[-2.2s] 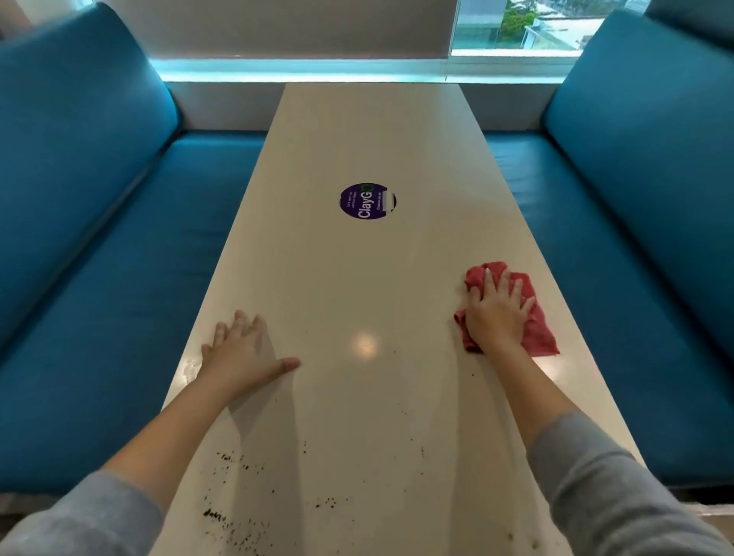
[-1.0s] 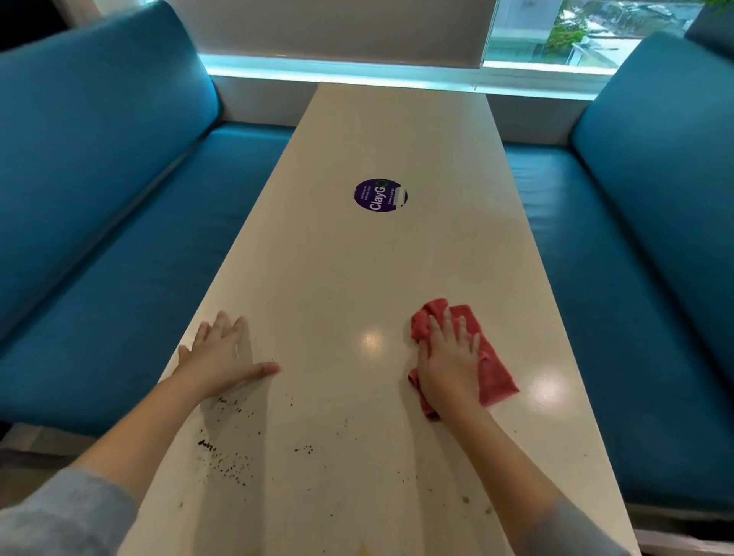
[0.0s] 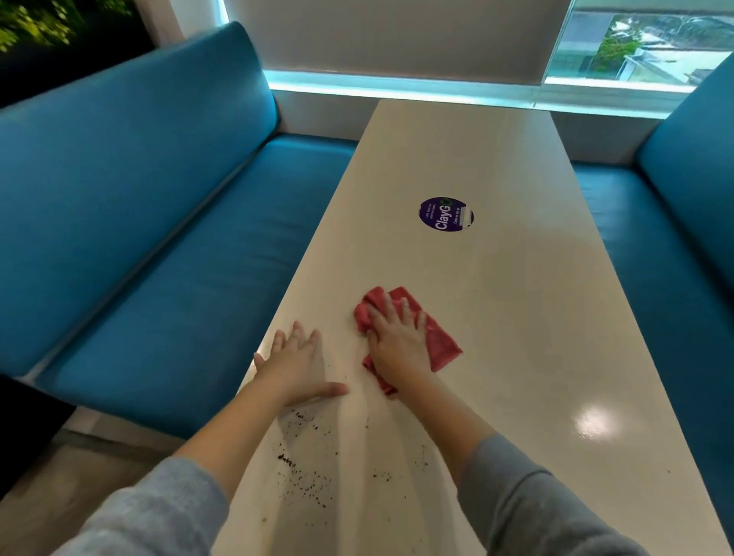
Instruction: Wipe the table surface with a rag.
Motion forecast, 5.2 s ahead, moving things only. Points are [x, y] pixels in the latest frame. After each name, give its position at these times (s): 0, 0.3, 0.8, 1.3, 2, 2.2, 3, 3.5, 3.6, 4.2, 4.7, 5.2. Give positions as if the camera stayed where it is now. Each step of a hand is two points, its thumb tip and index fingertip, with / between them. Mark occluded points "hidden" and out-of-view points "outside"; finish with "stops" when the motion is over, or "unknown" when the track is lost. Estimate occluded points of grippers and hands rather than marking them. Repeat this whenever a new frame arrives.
red cleaning rag: [403, 337] [484, 433] [411, 331] [453, 364] [462, 357] [409, 312] [599, 502] [421, 484] [433, 467] [331, 384] [288, 443] [336, 474]
left hand: [351, 391]/[315, 325] [337, 408]/[309, 328] [337, 407]/[302, 326] [323, 420]/[288, 330] [317, 428]/[278, 339] [315, 426]/[276, 338] [314, 436]/[280, 349] [384, 436]/[375, 397] [464, 501]/[449, 467] [352, 380]/[347, 351] [318, 453]/[308, 424] [358, 486]/[354, 455]
right hand: [370, 328]/[368, 304] [445, 425]/[438, 399] [380, 322]/[382, 302] [418, 347]/[423, 327] [428, 341]/[428, 319] [379, 304]/[376, 284] [559, 462]/[566, 434] [451, 439]/[452, 402] [503, 426]/[505, 394] [509, 417]/[510, 381] stops

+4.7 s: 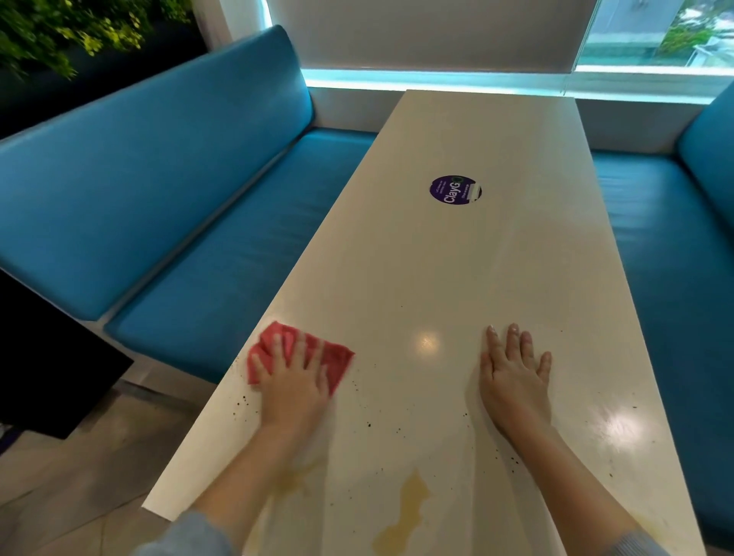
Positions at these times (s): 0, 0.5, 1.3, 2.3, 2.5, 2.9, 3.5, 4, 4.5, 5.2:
red cleaning rag: [298, 360] [336, 387] [387, 398] [333, 426] [349, 460] [337, 438] [501, 336] [604, 395] [596, 509] [607, 453]
left hand: [321, 366]/[316, 351] [353, 395]/[353, 377] [409, 407]/[412, 376] [345, 431]/[348, 417] [362, 466]/[376, 438] [278, 339]/[283, 320] [316, 329]/[312, 300] stops
right hand: [489, 352]/[496, 324] [492, 354]/[495, 325] [488, 377]/[495, 353] [458, 385]/[472, 355] [408, 398]/[415, 363] [283, 457]/[306, 416] [465, 333]/[479, 302] [560, 372]/[583, 344] [560, 468]/[604, 445] [604, 464]/[604, 413]

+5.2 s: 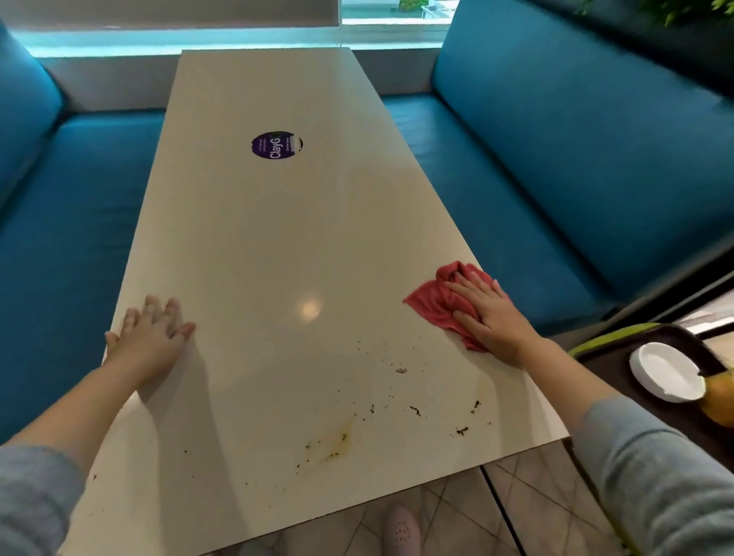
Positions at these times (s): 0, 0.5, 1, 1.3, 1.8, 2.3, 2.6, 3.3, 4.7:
red cleaning rag: [456, 303] [481, 399] [295, 415] [422, 394] [446, 296] [294, 386] [297, 388] [290, 370] [316, 291]
left hand: [189, 320]/[172, 297] [194, 325]/[178, 300] [189, 344]/[177, 316] [188, 345]/[175, 317] [190, 344]/[176, 314] [189, 345]/[177, 318] [245, 332]/[241, 332] [256, 323]/[248, 328] [198, 252]/[210, 251]
right hand: [457, 310]/[447, 278] [454, 386]/[471, 347] [259, 432]/[274, 394] [400, 389]/[419, 360] [425, 284]/[439, 261] [263, 392]/[261, 348] [334, 360]/[321, 348] [330, 320]/[326, 318] [386, 265]/[390, 256]

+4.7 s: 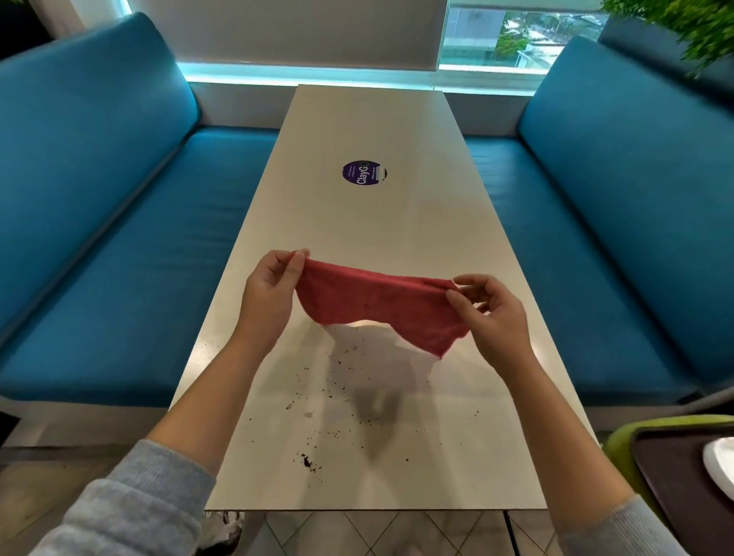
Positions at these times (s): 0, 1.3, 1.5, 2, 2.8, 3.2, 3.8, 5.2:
red cleaning rag: [384, 304] [501, 379] [495, 363] [392, 358] [461, 288] [380, 292] [375, 347] [460, 270]
left hand: [299, 254]/[306, 255] [431, 360]/[438, 339] [379, 333]/[381, 321] [216, 324]/[205, 325] [224, 321]/[200, 315] stops
right hand: [450, 293]/[455, 285] [499, 355]/[538, 357] [480, 326]/[523, 325] [377, 332]/[377, 300] [444, 262]/[453, 246] [351, 272]/[347, 251] [355, 319]/[351, 295] [448, 252]/[449, 235]

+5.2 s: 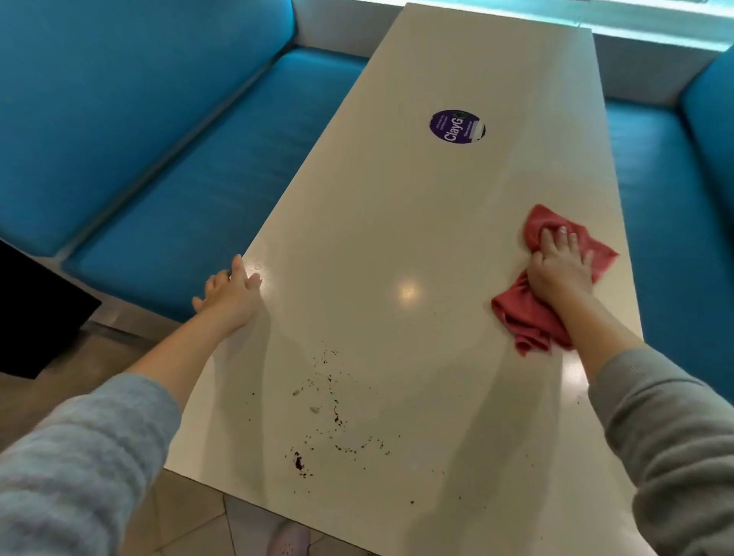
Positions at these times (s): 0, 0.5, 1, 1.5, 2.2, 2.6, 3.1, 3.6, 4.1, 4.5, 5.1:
red cleaning rag: [548, 279] [566, 423] [550, 477] [491, 380] [401, 287] [399, 340] [581, 407] [575, 515] [561, 549] [489, 524] [447, 503]
left hand: [251, 275]/[233, 255] [266, 283]/[258, 256] [309, 303]/[295, 267] [310, 305]/[297, 265] [310, 305]/[301, 261] [311, 307]/[301, 260] [309, 305]/[298, 260] [312, 308]/[301, 263] [314, 307]/[303, 262] [314, 305]/[303, 261] [430, 544]/[446, 490]
right hand: [540, 253]/[548, 230] [570, 387]/[598, 362] [558, 431]/[602, 414] [484, 330]/[509, 302] [381, 250]/[388, 222] [373, 314]/[356, 284] [566, 361]/[570, 326] [607, 482]/[665, 484] [570, 511]/[650, 475] [504, 480]/[604, 507] [474, 468]/[571, 494]

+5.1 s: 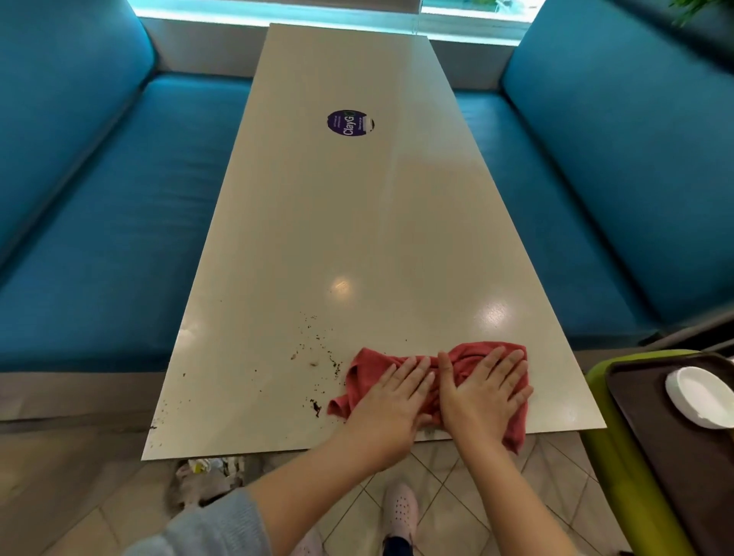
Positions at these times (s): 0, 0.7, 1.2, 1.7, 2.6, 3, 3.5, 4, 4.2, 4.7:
red cleaning rag: [434, 389] [380, 330] [275, 340] [328, 356] [166, 386] [209, 266] [257, 351] [346, 320] [316, 288] [169, 359]
left hand: [432, 413]/[430, 383] [376, 369]/[356, 348] [270, 380]/[251, 340] [362, 342]/[364, 312] [154, 330]/[154, 310] [191, 223]/[191, 206] [271, 357]/[255, 327] [372, 348]/[370, 328] [345, 296]/[342, 275] [189, 367]/[182, 349]
right hand: [444, 355]/[507, 349] [371, 302]/[396, 270] [271, 312]/[288, 278] [422, 306]/[439, 279] [416, 307]/[433, 281] [416, 307]/[434, 281] [416, 307]/[434, 282] [417, 305]/[433, 280] [417, 302]/[432, 280] [416, 298]/[429, 276]

